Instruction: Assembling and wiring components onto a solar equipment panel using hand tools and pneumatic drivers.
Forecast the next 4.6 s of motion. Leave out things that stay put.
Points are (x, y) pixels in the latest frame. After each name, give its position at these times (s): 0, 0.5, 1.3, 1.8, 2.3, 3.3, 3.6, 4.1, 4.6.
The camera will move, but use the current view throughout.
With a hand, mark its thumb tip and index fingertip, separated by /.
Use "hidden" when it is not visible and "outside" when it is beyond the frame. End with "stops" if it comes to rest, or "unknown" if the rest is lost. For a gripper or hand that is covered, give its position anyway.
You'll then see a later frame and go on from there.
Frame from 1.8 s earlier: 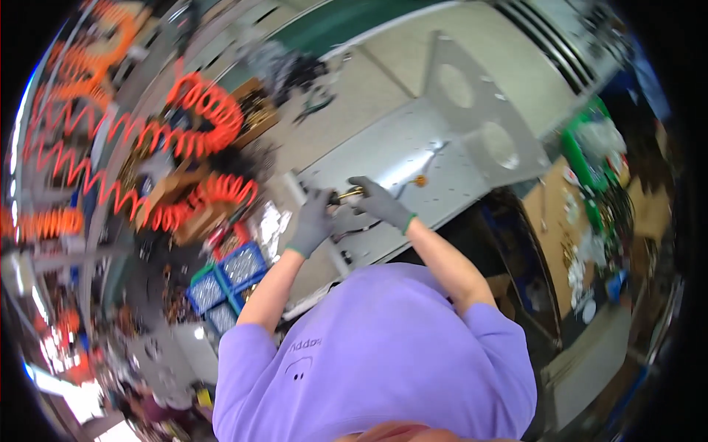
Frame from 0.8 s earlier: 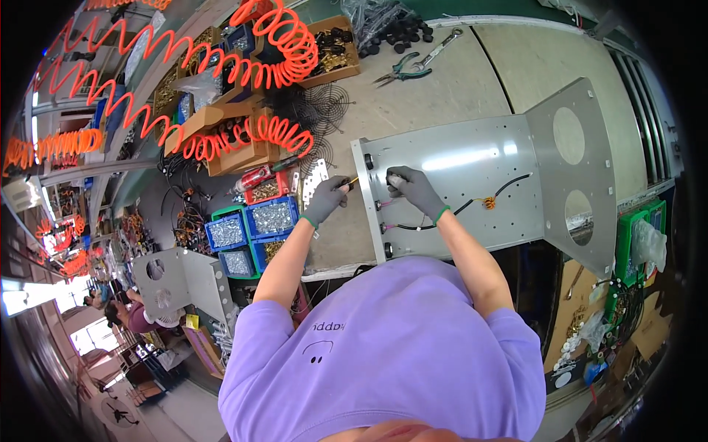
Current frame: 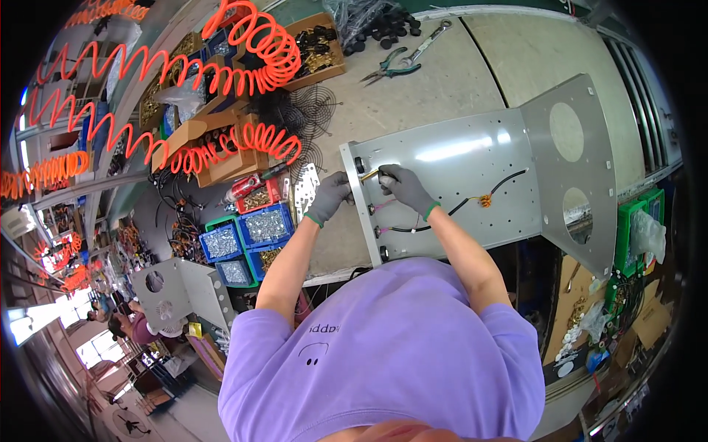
brass valve fitting with black knob: (368, 176) (369, 180) (369, 178) (370, 177) (376, 179) (379, 177) (384, 173) hidden hidden
left hand: (353, 185)/(357, 181) (353, 184)/(359, 177) (369, 200)/(358, 186) (369, 199)/(358, 184) (372, 200)/(357, 183) (376, 195)/(356, 177) (382, 194)/(363, 178) (389, 193)/(372, 182) (384, 189)/(366, 176)
right hand: (383, 178)/(379, 171) (380, 181)/(377, 173) (366, 176)/(371, 184) (370, 181)/(370, 182) (383, 178)/(377, 177) (378, 179)/(376, 177) (394, 161)/(394, 156) (265, 195)/(258, 193) (266, 191)/(267, 190)

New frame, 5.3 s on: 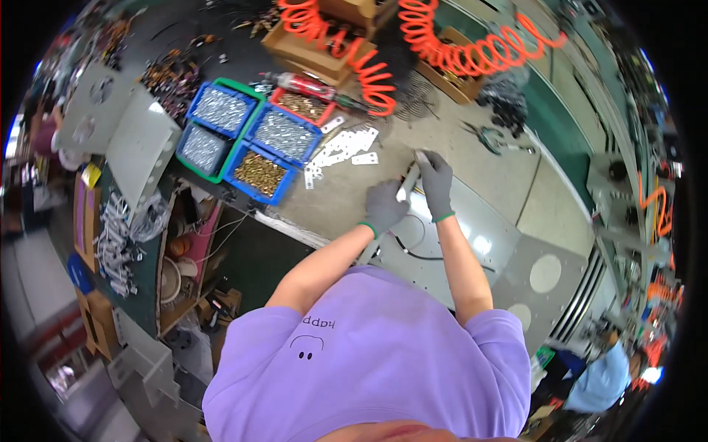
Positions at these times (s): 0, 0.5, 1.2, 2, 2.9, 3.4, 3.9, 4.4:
right hand: (419, 154)/(417, 153) (425, 196)/(423, 198) (414, 194)/(411, 190) (419, 194)/(417, 184) (429, 187)/(423, 185) (428, 193)/(426, 185) (427, 192)/(424, 185) (417, 193)/(419, 184)

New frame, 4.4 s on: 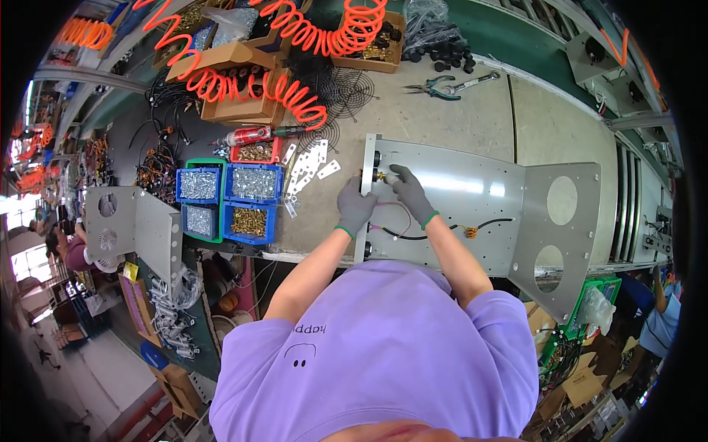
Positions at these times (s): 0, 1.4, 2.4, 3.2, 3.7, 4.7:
black pneumatic ratchet wrench with orange coiled hose: hidden outside outside (437, 218) (408, 228) (406, 226)
left hand: (371, 194)/(363, 178) (371, 199)/(360, 180) (443, 99)/(452, 85) (376, 176)/(364, 165) (374, 175)/(367, 161) (376, 176)/(370, 160)
right hand: (390, 176)/(391, 166) (432, 63)/(429, 66) outside (428, 206)/(424, 204) (401, 216)/(398, 211) (397, 218)/(396, 215)

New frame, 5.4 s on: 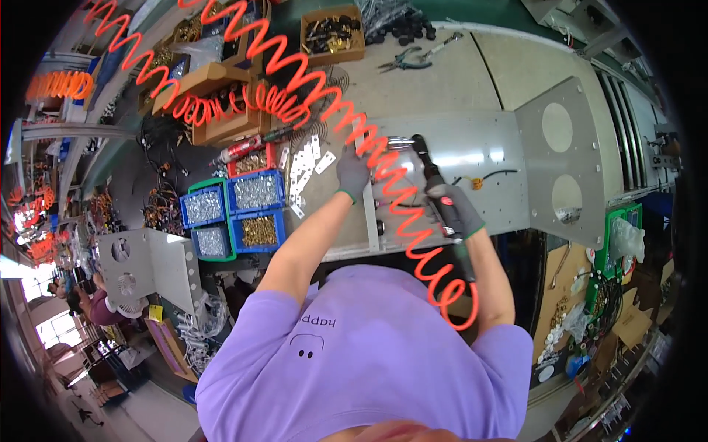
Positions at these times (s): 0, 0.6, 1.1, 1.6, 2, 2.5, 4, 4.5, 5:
black pneumatic ratchet wrench with orange coiled hose: (445, 202) (434, 291) (418, 287) (415, 279) (411, 274) (420, 267) outside stops
silver wrench with socket end: (440, 46) hidden hidden hidden hidden hidden (446, 53) (449, 82) (414, 145)
left hand: (371, 155)/(362, 149) (368, 160)/(355, 144) (364, 160)/(355, 145) (367, 164)/(358, 150) (362, 164)/(354, 148) (370, 164)/(365, 151) (369, 186)/(351, 162) (371, 177)/(351, 151) (376, 172)/(356, 149)
right hand: (435, 192)/(427, 195) (426, 282)/(428, 270) (408, 282)/(410, 273) (403, 284)/(407, 277) (401, 284)/(406, 277) (408, 276)/(408, 266) (443, 62)/(435, 56) (436, 80)/(434, 82) (408, 150)/(408, 151)

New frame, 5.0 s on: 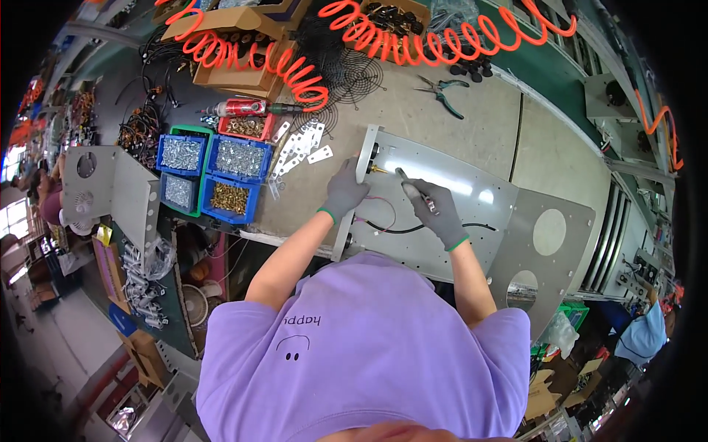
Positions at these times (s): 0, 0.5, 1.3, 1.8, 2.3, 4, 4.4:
silver wrench with socket end: (417, 190) (410, 185) (390, 194) (397, 175) (396, 134) hidden (401, 135)
left hand: (366, 185)/(356, 152) (368, 180)/(355, 150) (370, 187)/(357, 164) (368, 183)/(358, 162) (368, 186)/(358, 171) (367, 188)/(357, 172) (367, 193)/(357, 177)
right hand: (408, 188)/(407, 186) (405, 185)/(405, 181) (385, 196)/(385, 196) (384, 167)/(390, 162) (377, 148)/(378, 146) (384, 133)/(390, 144) (391, 130)/(389, 141)

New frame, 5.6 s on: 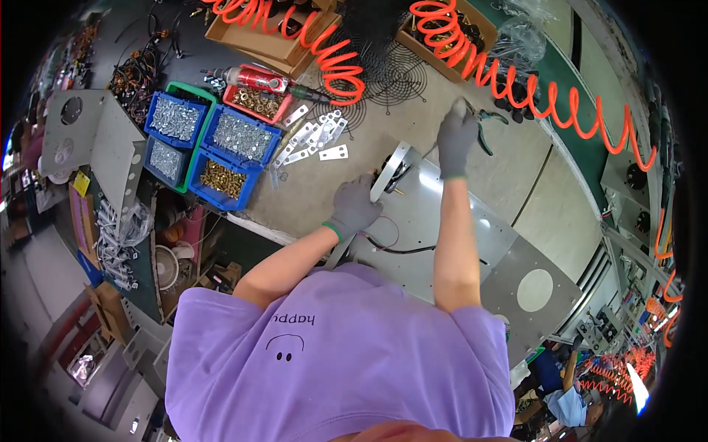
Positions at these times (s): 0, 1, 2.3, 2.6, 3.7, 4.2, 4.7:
silver wrench with socket end: (440, 141) (431, 156) (426, 167) (428, 154) (475, 140) (457, 117) (447, 107)
left hand: (376, 202)/(370, 173) (378, 201)/(371, 172) (376, 201)/(371, 170) (378, 199)/(373, 170) (359, 174)/(348, 154) (324, 159)/(324, 146) (318, 141)/(317, 132)
right hand: (456, 101)/(446, 116) (453, 113)/(444, 133) (448, 128)/(438, 150) (451, 107)/(444, 128) (469, 136)/(470, 139) (443, 155)/(443, 139) (400, 304)/(405, 298)

